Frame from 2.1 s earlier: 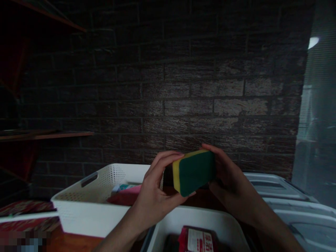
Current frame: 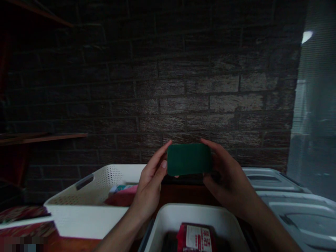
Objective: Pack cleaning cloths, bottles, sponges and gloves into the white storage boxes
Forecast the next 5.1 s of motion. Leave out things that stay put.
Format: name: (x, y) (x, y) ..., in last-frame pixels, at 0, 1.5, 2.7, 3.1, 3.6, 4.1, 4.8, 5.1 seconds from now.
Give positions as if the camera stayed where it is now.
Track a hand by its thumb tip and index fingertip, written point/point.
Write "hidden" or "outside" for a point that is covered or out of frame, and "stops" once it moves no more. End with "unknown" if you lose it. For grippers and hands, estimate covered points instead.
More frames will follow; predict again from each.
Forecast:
yellow and green sponge: (190, 159) (191, 160) (184, 169) (183, 166) (186, 162) (186, 157) (185, 156) (179, 155)
left hand: (166, 161)/(168, 144) (185, 175)/(174, 147) (191, 185)/(181, 154) (186, 183)/(179, 151) (184, 175)/(178, 147) (172, 163)/(169, 144) (176, 165)/(175, 150) (166, 156)/(163, 142)
right hand: (208, 176)/(202, 141) (207, 175)/(206, 141) (198, 183)/(197, 148) (195, 185)/(194, 148) (193, 179)/(198, 146) (203, 160)/(201, 144) (202, 162)/(201, 149) (199, 168)/(199, 146)

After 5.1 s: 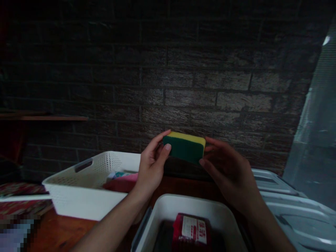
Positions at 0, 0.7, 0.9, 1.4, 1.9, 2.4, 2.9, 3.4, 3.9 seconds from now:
yellow and green sponge: (184, 147) (189, 153) (189, 155) (204, 158) (218, 208) (203, 230) outside outside outside
left hand: (171, 146)/(169, 133) (184, 163)/(174, 136) (185, 173)/(175, 139) (187, 169)/(186, 147) (192, 216)/(208, 199) (191, 225)/(196, 205) (185, 251)/(188, 251) outside outside
right hand: (204, 162)/(207, 140) (213, 160)/(209, 142) (216, 154)/(211, 139) (224, 167)/(226, 151) (238, 199)/(225, 178) (220, 232)/(212, 212) outside outside outside

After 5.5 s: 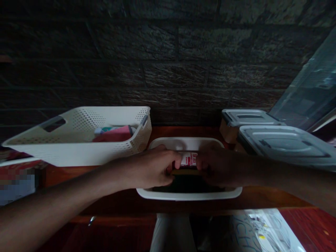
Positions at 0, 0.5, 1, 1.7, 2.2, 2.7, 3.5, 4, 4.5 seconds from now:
yellow and green sponge: (186, 178) (188, 181) (187, 179) (189, 180) (189, 178) (188, 179) (199, 181) (209, 183) (209, 183)
white box lid with grey handle: (289, 145) (289, 145) (289, 145) (289, 145) (289, 145) (289, 145) (289, 145) (278, 142) (303, 136)
left hand: (169, 178)/(177, 173) (175, 181)/(179, 179) (175, 180)/(177, 178) (175, 178)/(175, 177) (176, 176)/(179, 173) (174, 177)/(177, 171) (246, 160)/(240, 162) (259, 148)/(263, 158) (285, 132)/(280, 138)

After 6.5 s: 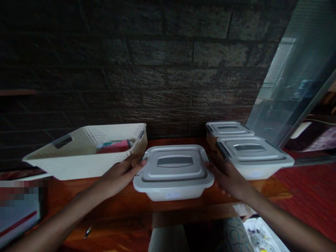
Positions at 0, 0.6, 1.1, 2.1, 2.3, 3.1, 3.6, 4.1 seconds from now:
white storage box: (174, 190) (174, 190) (175, 190) (245, 128) (265, 131) (272, 143) (269, 143) (264, 141)
white box lid with grey handle: (174, 165) (175, 166) (175, 165) (241, 98) (264, 104) (271, 120) (269, 121) (266, 120)
left hand: (146, 163)/(144, 168) (150, 161)/(148, 164) (149, 161)/(150, 164) (199, 99)/(197, 110) (226, 102)/(223, 112) (239, 121)/(240, 128) (237, 120)/(238, 129) (235, 118)/(232, 133)
right hand: (207, 163)/(207, 166) (204, 166)/(207, 170) (204, 164)/(205, 165) (275, 96)/(288, 104) (294, 104)/(306, 111) (293, 120)/(301, 126) (291, 121)/(300, 128) (307, 113)/(295, 124)

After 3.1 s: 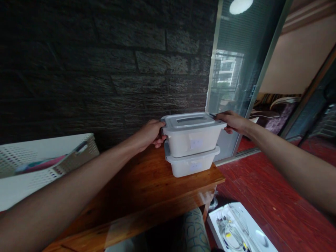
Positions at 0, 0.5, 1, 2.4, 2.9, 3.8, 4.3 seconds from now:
white lidded storage box with grey latches: (162, 134) (162, 134) (162, 134) (162, 134) (162, 134) (162, 134) (155, 133)
left hand: (168, 124)/(167, 131) (167, 124)/(168, 132) (164, 121)/(166, 135) (174, 159)/(170, 144) (154, 163)/(153, 150) (126, 157)/(126, 162) (165, 132)/(166, 134)
right hand: (213, 119)/(218, 123) (213, 120)/(219, 125) (224, 113)/(220, 122) (218, 142)/(212, 136) (233, 149)/(229, 143) (134, 164)/(131, 161) (137, 156)/(135, 157)

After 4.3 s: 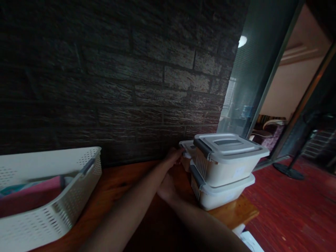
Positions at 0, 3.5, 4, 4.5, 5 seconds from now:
white lidded storage box with grey latches: (189, 154) (143, 181) (142, 187) (134, 215) (132, 229)
right hand: (153, 178)/(150, 179) (176, 162)/(174, 154) (179, 163)/(174, 155) unknown

